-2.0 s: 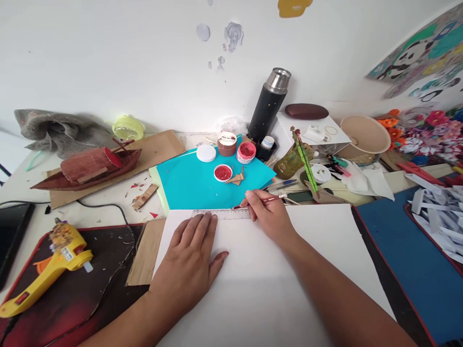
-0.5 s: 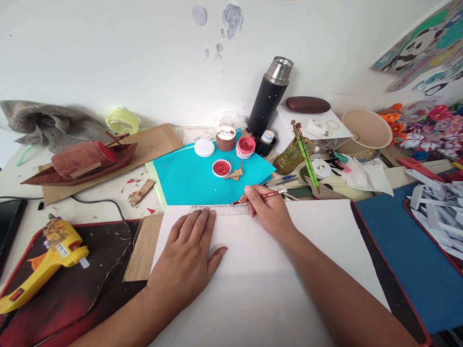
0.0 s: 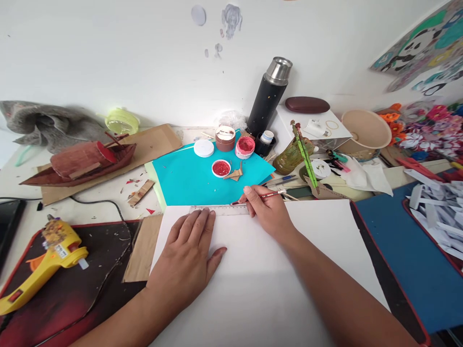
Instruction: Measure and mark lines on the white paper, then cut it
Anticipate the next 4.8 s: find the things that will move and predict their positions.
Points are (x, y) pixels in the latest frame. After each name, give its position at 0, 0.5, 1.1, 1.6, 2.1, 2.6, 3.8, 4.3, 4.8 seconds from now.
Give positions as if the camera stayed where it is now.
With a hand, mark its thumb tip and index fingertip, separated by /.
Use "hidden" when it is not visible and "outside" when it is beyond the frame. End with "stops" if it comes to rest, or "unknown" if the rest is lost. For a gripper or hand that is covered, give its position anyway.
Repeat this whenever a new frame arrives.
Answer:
red pencil: (259, 198) (258, 198) (258, 197) (259, 197) (258, 198) (258, 198) (271, 190) (270, 189) (271, 193)
right hand: (244, 186)/(243, 205) (244, 185)/(243, 206) (244, 185)/(242, 205) (244, 185)/(243, 205) (243, 185)/(244, 206) (244, 186)/(242, 205) (263, 176)/(254, 193) (264, 175)/(253, 194) (266, 175)/(258, 199)

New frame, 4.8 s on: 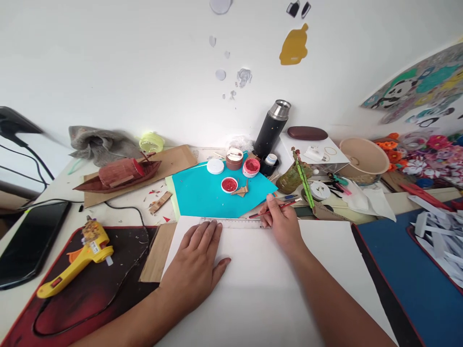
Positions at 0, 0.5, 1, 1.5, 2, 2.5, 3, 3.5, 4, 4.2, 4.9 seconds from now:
red pencil: (272, 209) (273, 210) (271, 208) (269, 209) (268, 210) (276, 207) (282, 206) stops
right hand: (268, 193)/(261, 215) (265, 195)/(262, 217) (265, 194)/(254, 208) (262, 196)/(254, 214) (258, 197)/(252, 215) (268, 193)/(261, 212) (272, 190)/(270, 213) stops

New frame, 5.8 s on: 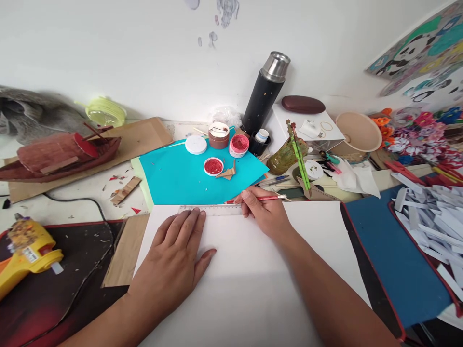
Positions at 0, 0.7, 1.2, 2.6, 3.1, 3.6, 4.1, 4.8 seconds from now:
red pencil: (256, 200) (262, 195) (267, 193) (266, 196) (262, 198) (260, 198) (256, 199) (252, 200)
right hand: (242, 189)/(236, 205) (249, 181)/(245, 202) (255, 178)/(250, 201) (253, 182)/(247, 202) (250, 186)/(243, 205) (248, 186)/(241, 203) (242, 188)/(238, 206) (237, 191)/(235, 211)

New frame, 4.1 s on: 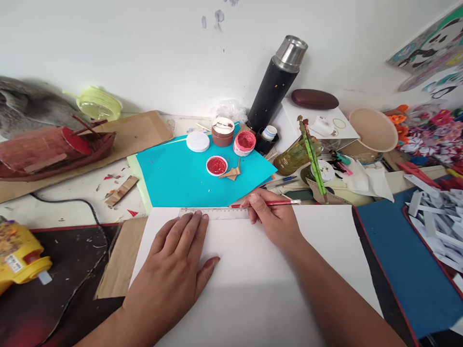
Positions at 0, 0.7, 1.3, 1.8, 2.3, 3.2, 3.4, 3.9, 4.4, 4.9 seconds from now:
red pencil: (265, 204) (260, 205) (260, 204) (261, 204) (268, 202) (268, 202) (268, 201) (275, 199) (279, 196) (285, 193)
right hand: (250, 192)/(244, 210) (244, 195)/(241, 215) (244, 194)/(240, 214) (245, 194)/(241, 214) (255, 189)/(246, 208) (255, 188)/(247, 209) (257, 187)/(249, 208) (261, 183)/(254, 207) (266, 180)/(260, 205) (273, 175)/(267, 202)

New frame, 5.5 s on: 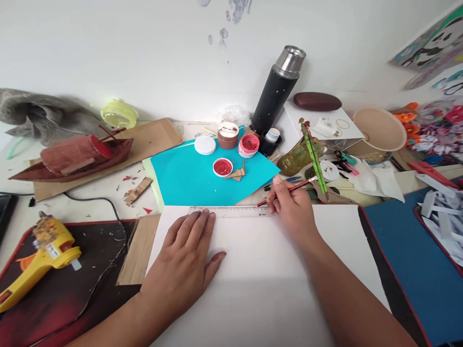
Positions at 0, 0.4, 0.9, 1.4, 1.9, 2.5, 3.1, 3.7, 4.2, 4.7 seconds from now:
clear plastic ruler: (231, 212) (228, 211) (229, 211) (229, 211) (229, 211) (229, 211) (229, 212) (232, 221) (233, 228) (234, 229)
left hand: (222, 249)/(214, 215) (221, 249)/(215, 214) (221, 250)/(215, 213) (222, 250)/(217, 212) (222, 250)/(217, 212) (222, 249)/(216, 213) (220, 248)/(217, 214) (218, 248)/(219, 222) (219, 250)/(219, 231) (219, 250)/(218, 231)
right hand: (273, 175)/(270, 201) (275, 175)/(270, 201) (274, 175)/(268, 201) (274, 176)/(268, 201) (273, 175)/(268, 201) (273, 176)/(268, 200) (276, 174)/(269, 199) (283, 174)/(272, 197) stops

